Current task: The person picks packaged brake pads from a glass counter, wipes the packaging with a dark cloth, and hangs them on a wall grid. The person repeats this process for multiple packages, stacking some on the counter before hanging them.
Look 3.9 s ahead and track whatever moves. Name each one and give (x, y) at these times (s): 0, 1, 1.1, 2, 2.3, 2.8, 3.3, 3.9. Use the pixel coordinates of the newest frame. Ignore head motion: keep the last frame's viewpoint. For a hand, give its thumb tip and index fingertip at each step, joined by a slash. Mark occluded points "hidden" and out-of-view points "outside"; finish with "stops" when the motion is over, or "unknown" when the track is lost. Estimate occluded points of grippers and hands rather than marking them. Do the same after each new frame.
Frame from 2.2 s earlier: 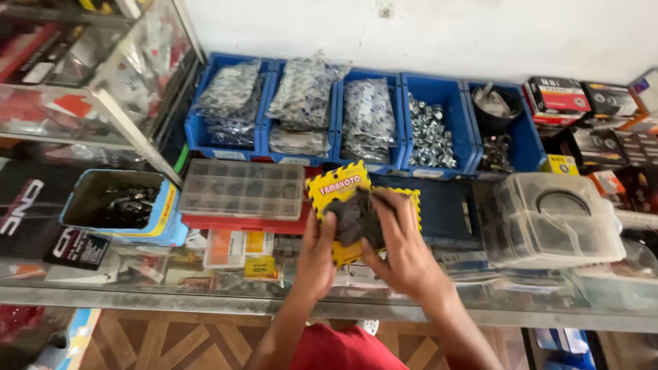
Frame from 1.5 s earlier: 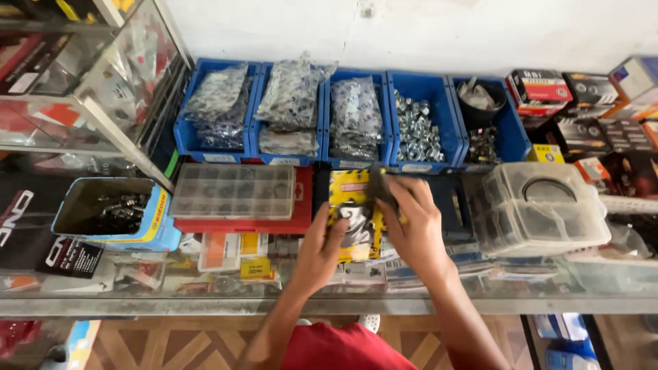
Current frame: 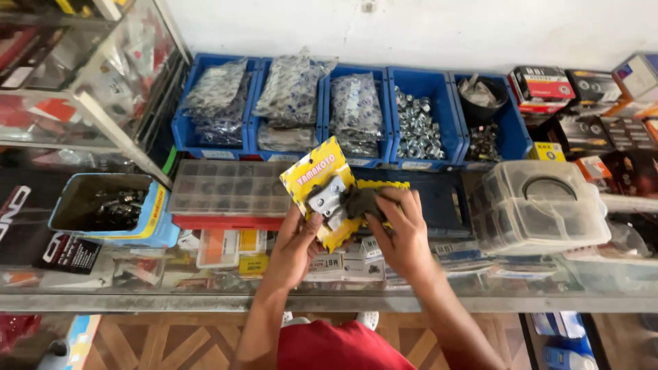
yellow Yamakoto brake pad package: (324, 193) (336, 183) (346, 185) (347, 176) (355, 186) (333, 208) (343, 220) (344, 213)
dark cloth: (364, 203) (350, 210) (364, 195) (357, 192) (404, 178) (355, 212) (358, 158) hidden
left hand: (326, 209)/(316, 179) (321, 202)/(332, 181) (339, 206)/(348, 182) (340, 203)/(337, 178) (341, 202)/(332, 177) (346, 221)/(345, 190) (369, 251)/(340, 227) (331, 203)/(364, 213)
right hand: (369, 210)/(374, 199) (358, 225)/(359, 215) (373, 209)/(383, 193) (359, 215)/(356, 200) (411, 180)/(407, 178) (363, 226)/(364, 199) (355, 224)/(354, 169) (348, 228)/(356, 169)

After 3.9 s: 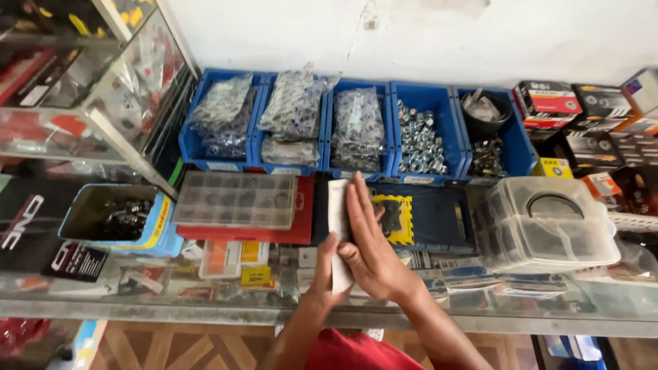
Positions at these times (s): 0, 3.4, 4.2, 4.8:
yellow Yamakoto brake pad package: (339, 228) outside hidden hidden
yellow Yamakoto brake pad package: (390, 219) (390, 219) (369, 208) (369, 202)
dark cloth: hidden hidden (397, 239) (410, 236)
left hand: (326, 217)/(359, 229) outside (350, 241)/(365, 206) (350, 207)/(362, 205)

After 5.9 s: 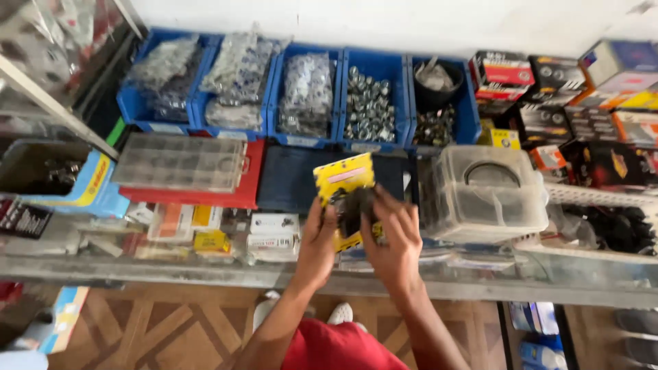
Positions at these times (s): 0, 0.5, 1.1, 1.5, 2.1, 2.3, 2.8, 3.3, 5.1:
yellow Yamakoto brake pad package: (347, 198) (335, 204) (292, 186) (249, 175) (263, 194) (252, 179) (269, 188) (284, 190) outside
dark cloth: (359, 209) (348, 181) (286, 198) (290, 218) (297, 155) (281, 183) (318, 196) (309, 162) (355, 194)
left hand: (326, 213)/(328, 196) (319, 212)/(330, 194) (221, 179)/(276, 175) (226, 180)/(241, 158) (246, 188)/(264, 170) (226, 180)/(246, 164) (286, 196)/(260, 154) (259, 185)/(303, 154) unknown
right hand: (360, 216)/(366, 201) (332, 185)/(344, 170) (254, 219)/(246, 208) (264, 234)/(258, 218) (259, 175)/(256, 164) (244, 199)/(240, 185) (298, 213)/(293, 196) (286, 228)/(289, 178) outside

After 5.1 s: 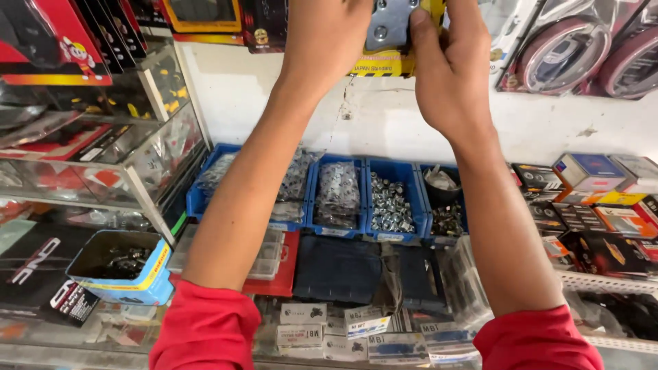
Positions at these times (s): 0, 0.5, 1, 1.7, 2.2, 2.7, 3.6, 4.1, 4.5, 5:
yellow Yamakoto brake pad package: (391, 31) (390, 28) (388, 3) (372, 37) hidden hidden hidden hidden hidden hidden
white MBI brake pad package: hidden hidden hidden hidden hidden hidden (397, 280) (411, 273) (432, 279) (432, 279)
right hand: (420, 19)/outside (402, 28)/outside (382, 37)/outside (518, 56)/(534, 41) (453, 175)/(452, 158) (439, 213)/(421, 192) (442, 343)/(432, 295) (416, 310)/(413, 294) (490, 161)/(485, 147) unknown

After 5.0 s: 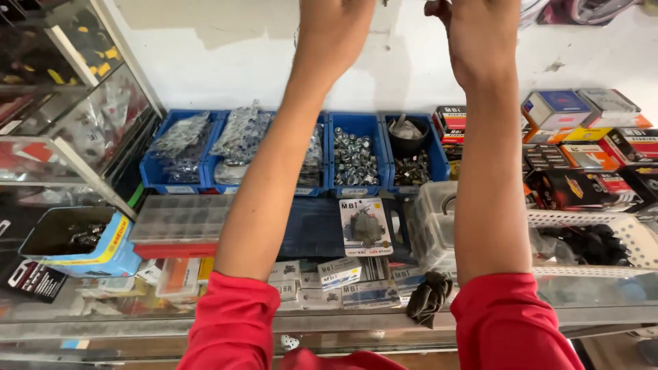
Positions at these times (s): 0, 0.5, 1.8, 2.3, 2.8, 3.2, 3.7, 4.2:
left hand: (372, 2)/outside (363, 15)/(370, 10) (366, 81)/(350, 42) (380, 8)/outside (369, 4)/(364, 24) (343, 222)/(345, 220) (346, 200)/(331, 198) outside

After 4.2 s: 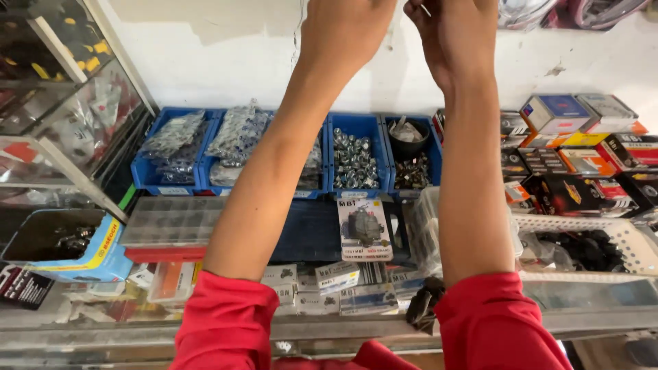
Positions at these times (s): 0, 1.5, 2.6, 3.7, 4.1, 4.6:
white MBI brake pad package: hidden (353, 224) (365, 246) (365, 246) hidden hidden
blue package with red brake pads: hidden hidden (406, 12) (377, 187) (361, 237) (363, 239)
left hand: outside/(393, 8) (340, 238)/(326, 227) (372, 30)/outside (352, 209)/(363, 198) (341, 257)/(343, 245) (343, 256)/(338, 241)

